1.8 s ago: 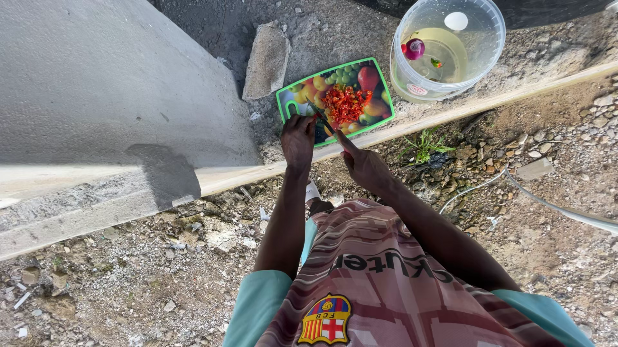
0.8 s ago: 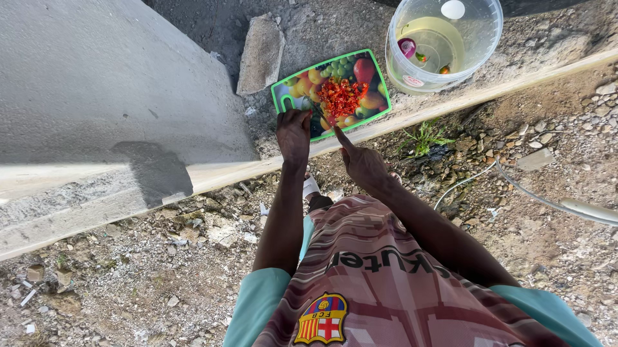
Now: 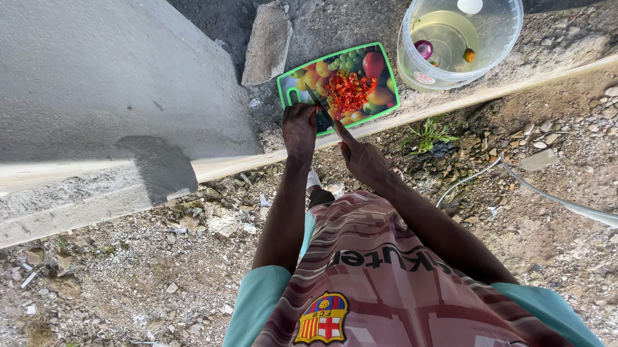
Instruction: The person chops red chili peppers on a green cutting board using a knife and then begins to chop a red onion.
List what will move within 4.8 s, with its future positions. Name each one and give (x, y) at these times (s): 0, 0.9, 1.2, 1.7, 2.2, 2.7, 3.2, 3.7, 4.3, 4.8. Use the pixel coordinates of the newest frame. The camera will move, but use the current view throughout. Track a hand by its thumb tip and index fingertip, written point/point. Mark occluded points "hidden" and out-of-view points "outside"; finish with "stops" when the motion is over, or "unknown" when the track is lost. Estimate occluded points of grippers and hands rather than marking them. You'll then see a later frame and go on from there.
left hand: (313, 111)/(314, 106) (315, 109)/(311, 106) (313, 110)/(312, 106) (312, 109)/(311, 105) (313, 108)/(312, 104) (315, 105)/(313, 102) (312, 104)/(300, 97) stops

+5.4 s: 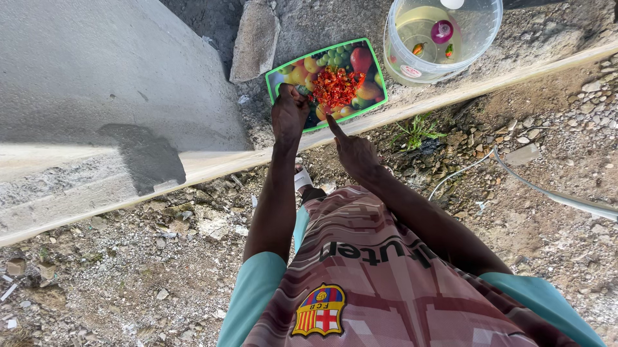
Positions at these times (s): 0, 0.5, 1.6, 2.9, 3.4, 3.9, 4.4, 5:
knife with pink handle: (326, 114) (329, 111) (325, 116) (328, 116) (329, 114) (349, 106) (368, 106) (365, 104)
left hand: (304, 99)/(293, 91) (305, 100)/(293, 93) (308, 100)/(295, 93) (308, 99)/(299, 94) (309, 103)/(300, 97) (237, 232)/(236, 229) (269, 187)/(263, 182) (308, 152)/(303, 144)
right hand: (335, 141)/(332, 112) (334, 139)/(338, 108) (331, 144)/(335, 113) (338, 142)/(337, 111) (337, 141)/(335, 112) (349, 134)/(354, 101) (365, 132)/(373, 103) (364, 128)/(375, 99)

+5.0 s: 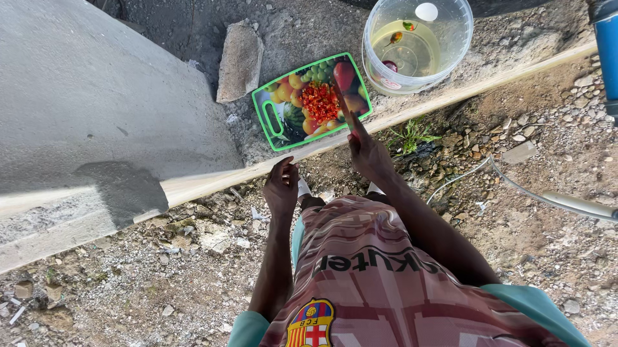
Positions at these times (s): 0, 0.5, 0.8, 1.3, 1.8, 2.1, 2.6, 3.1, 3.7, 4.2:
knife with pink handle: (348, 116) (347, 115) (342, 109) (339, 112) (340, 110) (338, 112) (334, 113) (335, 112) (331, 115) (327, 116)
left hand: (296, 167)/(291, 159) (297, 165)/(292, 157) (303, 159)/(298, 150) (310, 148)/(305, 141) (309, 133)/(304, 127) (305, 128)/(301, 122) (304, 127)/(299, 121) (301, 125)/(294, 119) (301, 123)/(294, 116) (287, 102)/(285, 98)
right hand: (350, 139)/(357, 111) (351, 137)/(351, 111) (346, 134)/(346, 107) (346, 139)/(348, 110) (346, 135)/(347, 108) (342, 138)/(344, 110) (338, 140)/(339, 112) (339, 137)/(342, 108) (336, 139)/(335, 111) (334, 141)/(334, 112)

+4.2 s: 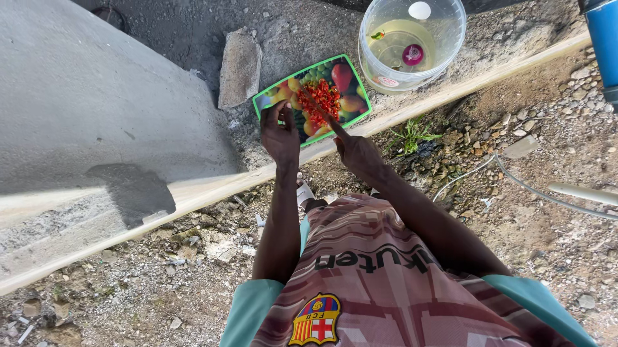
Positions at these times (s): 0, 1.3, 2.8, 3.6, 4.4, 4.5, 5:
knife with pink handle: (327, 118) (358, 107) (357, 115) (371, 117) (346, 103) (328, 109) (297, 119)
green-orange chili pepper: hidden hidden (412, 19) (432, 17) (316, 110) (302, 119) (281, 140)
left hand: (288, 106)/(286, 102) (409, 57)/(413, 60) (395, 22)/(399, 23) (414, 27)/(413, 17) (306, 116)/(308, 106) (296, 122)/(301, 114) (282, 137)/(291, 131)
right hand: (336, 143)/(334, 114) (360, 134)/(364, 101) (355, 140)/(361, 109) (369, 142)/(379, 110) (361, 132)/(351, 129) (345, 135)/(336, 133) (320, 139)/(314, 139)

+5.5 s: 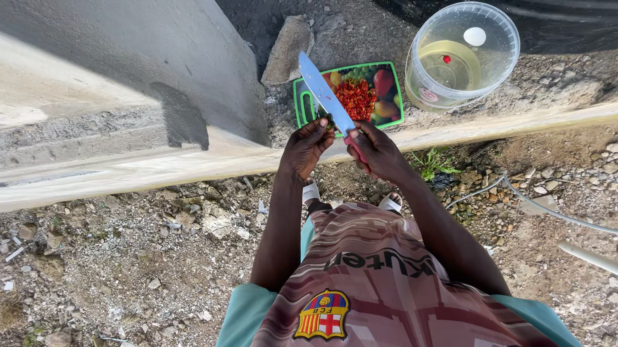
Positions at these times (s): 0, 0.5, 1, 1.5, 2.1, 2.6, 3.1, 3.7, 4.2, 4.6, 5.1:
knife with pink handle: (337, 114) (337, 125) (305, 174) (254, 206) (221, 229) (174, 252) (199, 220) (367, 164) (362, 133) (354, 123) (354, 122)
green-orange chili pepper: (326, 120) (329, 126) (299, 170) (249, 197) (209, 223) (185, 248) (204, 223) (328, 142) (326, 117) (336, 114) (337, 112)
left hand: (322, 123)/(329, 123) (324, 129)/(329, 127) (297, 175)/(299, 171) (247, 204)/(243, 198) (210, 231)/(205, 225) (185, 254)/(181, 251) (200, 231)/(197, 223) (325, 145)/(322, 138) (326, 115)/(325, 114) (333, 116)/(333, 112) (334, 114)/(333, 110)
right hand: (355, 133)/(345, 133) (354, 143)/(343, 142) (320, 183)/(314, 191) (267, 212)/(266, 222) (228, 228)/(227, 237) (176, 244)/(173, 257) (215, 230)/(207, 215) (374, 191)/(377, 179) (371, 158)/(373, 136) (363, 150)/(363, 124) (363, 155)/(360, 124)

